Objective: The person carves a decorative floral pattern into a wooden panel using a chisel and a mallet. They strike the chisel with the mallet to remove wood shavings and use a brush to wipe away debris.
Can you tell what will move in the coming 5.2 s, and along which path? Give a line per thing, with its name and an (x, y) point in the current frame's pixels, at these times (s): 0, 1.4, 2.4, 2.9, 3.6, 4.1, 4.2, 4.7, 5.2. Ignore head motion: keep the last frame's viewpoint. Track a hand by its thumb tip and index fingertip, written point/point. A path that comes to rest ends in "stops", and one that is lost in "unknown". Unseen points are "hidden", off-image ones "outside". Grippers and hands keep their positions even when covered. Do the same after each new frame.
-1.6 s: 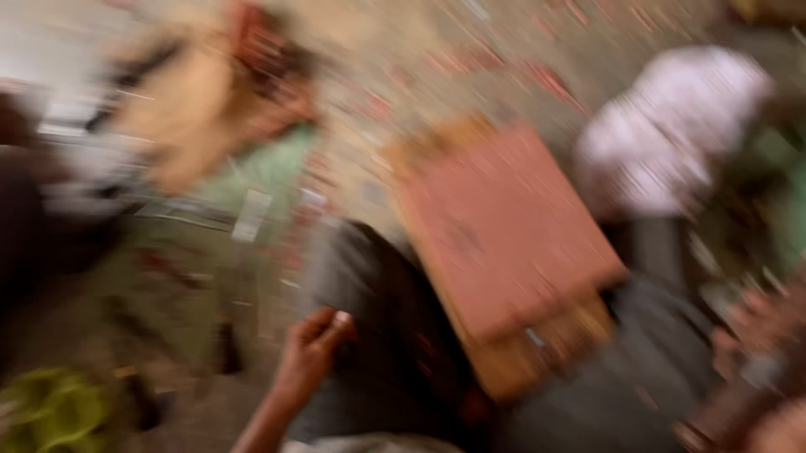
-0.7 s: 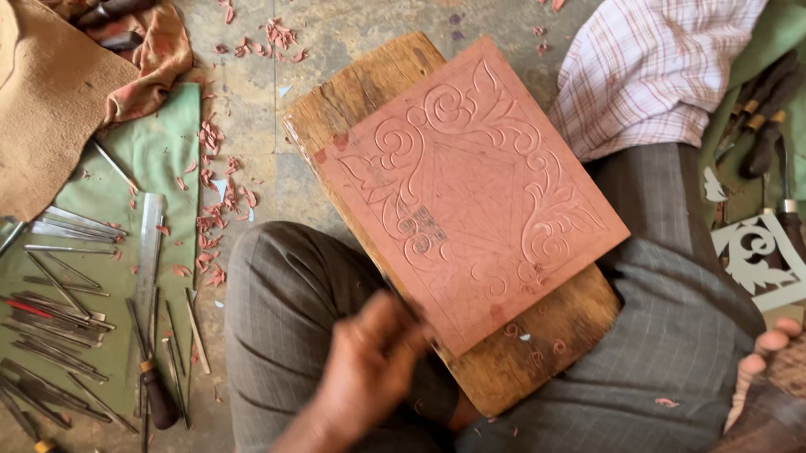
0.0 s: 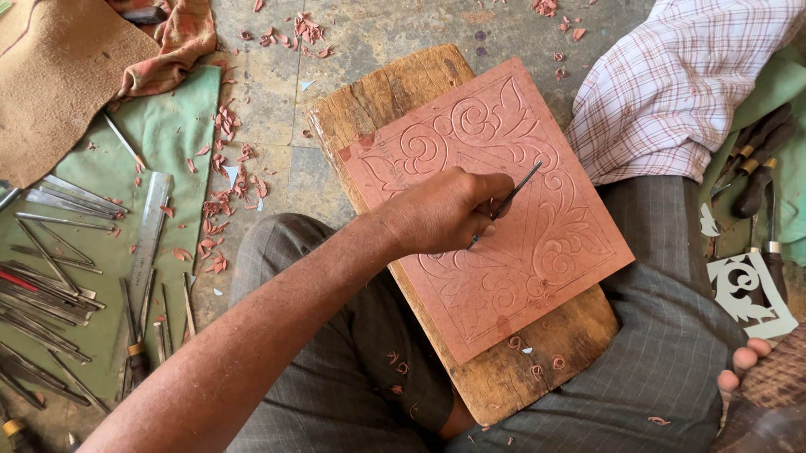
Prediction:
thin metal chisel: (508, 203) (506, 199) (490, 189) (479, 191) (466, 196) (457, 204) (454, 204) (445, 213) (441, 229)
wooden mallet with dark handle: (774, 403) (632, 179) (598, 162) (573, 156) (558, 111) (510, 130) (515, 113) (474, 138) (440, 166)
left hand: (486, 224)/(491, 210) (485, 221)/(485, 217) (484, 222)/(471, 216) (473, 220)/(464, 213) (466, 226)/(457, 223) (463, 226)/(454, 222) (462, 225)/(452, 223) (459, 231)/(449, 234) (448, 237)/(441, 229)
right hand: outside/(754, 348) (624, 256)/(670, 155) (624, 237)/(647, 129) (613, 219)/(614, 109) (592, 202)/(586, 88) (586, 189)/(534, 92) (579, 191)/(539, 88) (541, 185)/(496, 105) (532, 189)/(453, 142)

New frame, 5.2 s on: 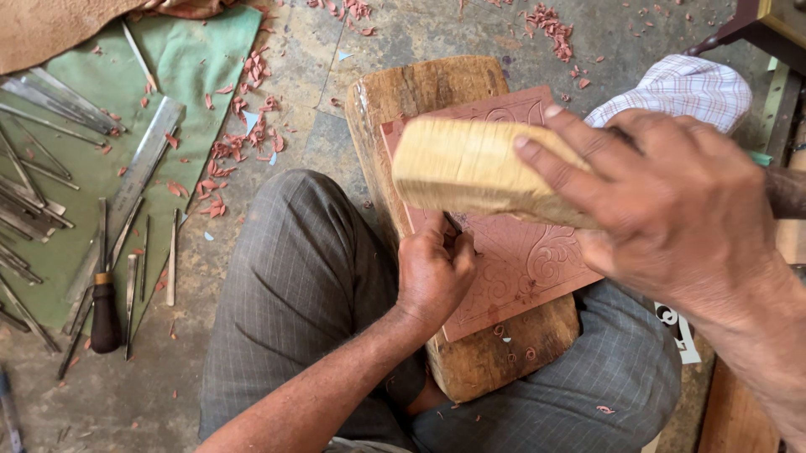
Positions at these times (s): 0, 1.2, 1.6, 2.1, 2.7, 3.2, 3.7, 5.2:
wooden mallet with dark handle: (504, 170) (479, 191) (479, 211) (480, 202) (475, 214) (471, 217) (482, 220) (493, 213)
left hand: (462, 236)/(457, 227) (467, 244)/(468, 262) (473, 243)/(473, 245) (474, 245)/(477, 249) (480, 250)/(480, 241) (479, 256)/(481, 248) (480, 258)/(481, 247) (494, 255)/(490, 244)
right hand: (580, 211)/(535, 153) (538, 215)/(501, 170) (539, 228)/(497, 189) (541, 223)/(505, 180) (530, 227)/(500, 187) (536, 240)/(502, 191) (540, 232)/(508, 198) (553, 239)/(526, 194)

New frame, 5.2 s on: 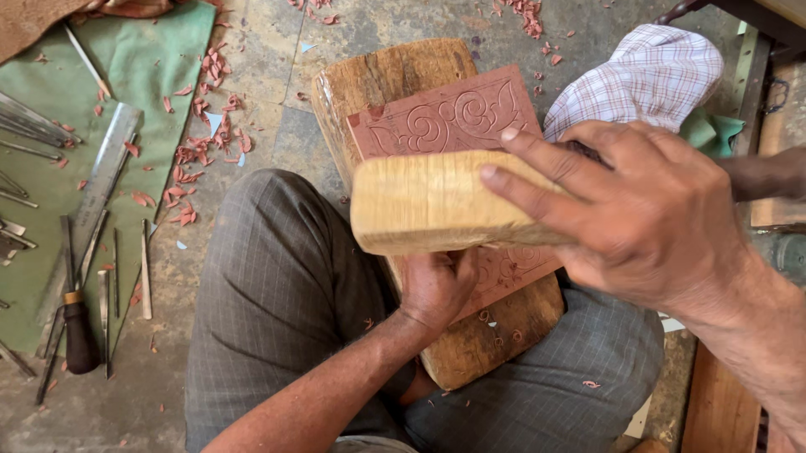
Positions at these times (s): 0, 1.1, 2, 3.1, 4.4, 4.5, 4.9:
wooden mallet with dark handle: (466, 201) (484, 200) (504, 182) (537, 182) (582, 159) (567, 188) (588, 180)
left hand: (474, 243)/(470, 231) (475, 244)/(476, 234) (476, 248)/(481, 252) (480, 244)/(478, 242) (491, 250)/(485, 247) stops
right hand: (527, 224)/(497, 180) (555, 212)/(512, 173) (572, 214)/(545, 160) (606, 224)/(579, 156) (607, 238)/(622, 147) (612, 244)/(614, 160) (617, 249)/(628, 164)

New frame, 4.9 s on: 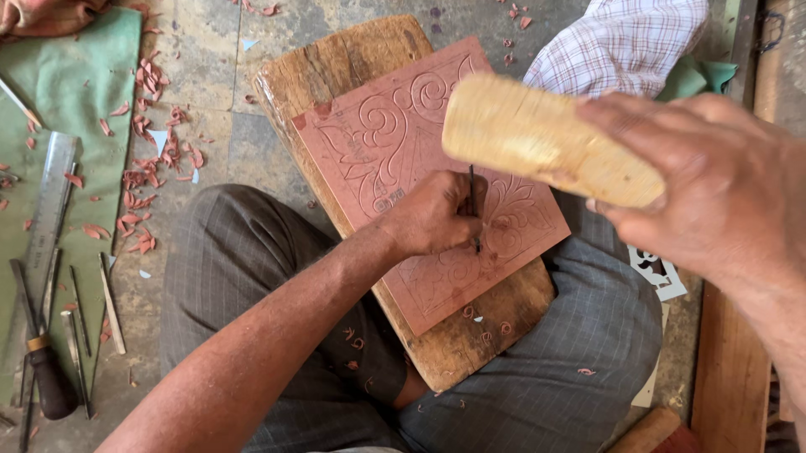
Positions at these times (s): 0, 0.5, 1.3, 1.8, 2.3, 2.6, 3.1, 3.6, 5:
thin metal chisel: (474, 208) (481, 211) (460, 297) (527, 391) (532, 386) (536, 383) (542, 357) (534, 348) (529, 186)
wooden mallet with dark handle: (554, 141) (556, 150) (722, 263) (645, 312) (630, 318) (662, 326) (680, 323) (687, 319) (684, 341)
left hand: (472, 228)/(467, 226) (483, 231)/(471, 226) (472, 313)/(457, 305) (514, 403)/(489, 398) (528, 291)/(524, 263) (531, 398)/(503, 393) (545, 386)/(521, 380) (525, 375)/(517, 361) (543, 186)/(541, 182)
right hand: (594, 210)/(592, 117) (601, 215)/(593, 125) (702, 304)/(703, 252) (681, 318)/(646, 285) (668, 306)/(638, 279) (722, 340)/(666, 286) (720, 345)/(670, 293) (724, 343)/(667, 290) (735, 358)/(688, 304)

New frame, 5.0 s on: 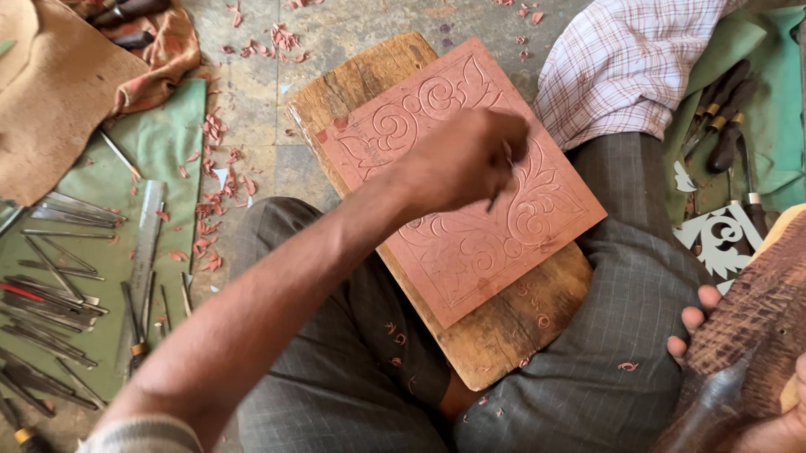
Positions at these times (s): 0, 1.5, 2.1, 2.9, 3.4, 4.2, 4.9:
thin metal chisel: (501, 176) (554, 245) (562, 249) (564, 227) (548, 210) (524, 191) (497, 183)
wooden mallet with dark handle: (749, 340) (771, 357) (677, 277) (665, 258) (660, 216) (624, 182) (610, 111)
left hand: (515, 174)/(512, 171) (518, 257)/(530, 256) (518, 254)/(524, 257) (517, 240)/(526, 241) (501, 228)/(514, 228) (491, 223)/(496, 221) (477, 219)/(483, 215)
right hand: outside/(761, 295) outside/(754, 313) (626, 346)/(716, 273) (639, 330)/(721, 258) (645, 301)/(715, 214) (623, 264)/(673, 162) (609, 227)/(631, 104)

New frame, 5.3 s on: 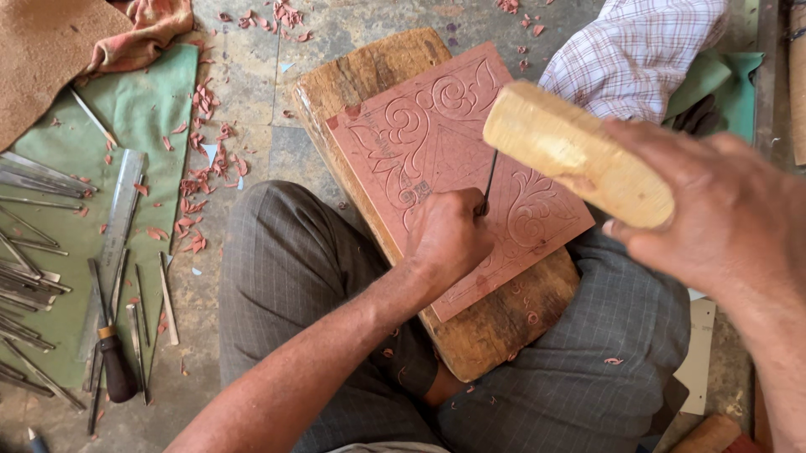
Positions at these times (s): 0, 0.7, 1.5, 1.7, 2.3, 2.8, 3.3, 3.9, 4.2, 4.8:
thin metal chisel: (489, 189) (463, 284) (415, 262) hidden hidden hidden hidden hidden hidden (473, 234)
wooden mallet with dark handle: (579, 156) (589, 168) (533, 212) (499, 215) (450, 218) (457, 209) (466, 199) (473, 184) (483, 173) (497, 158)
left hand: (475, 223)/(480, 217) (476, 310)/(471, 317) (457, 245)/(452, 245) (459, 252)/(464, 247) (465, 259)/(463, 238) (474, 262)/(467, 239) (470, 246)/(466, 239) (470, 238)/(469, 237) (471, 231)/(472, 227) (475, 233)/(473, 230)
right hand: (611, 235)/(623, 134) (613, 256)/(622, 148) (628, 256)/(558, 182) (609, 244)/(511, 184) (512, 215)/(455, 190) (525, 212)/(474, 189) (537, 204)/(487, 170) (566, 206)/(504, 154) (585, 204)/(516, 150) (601, 200)/(529, 140)

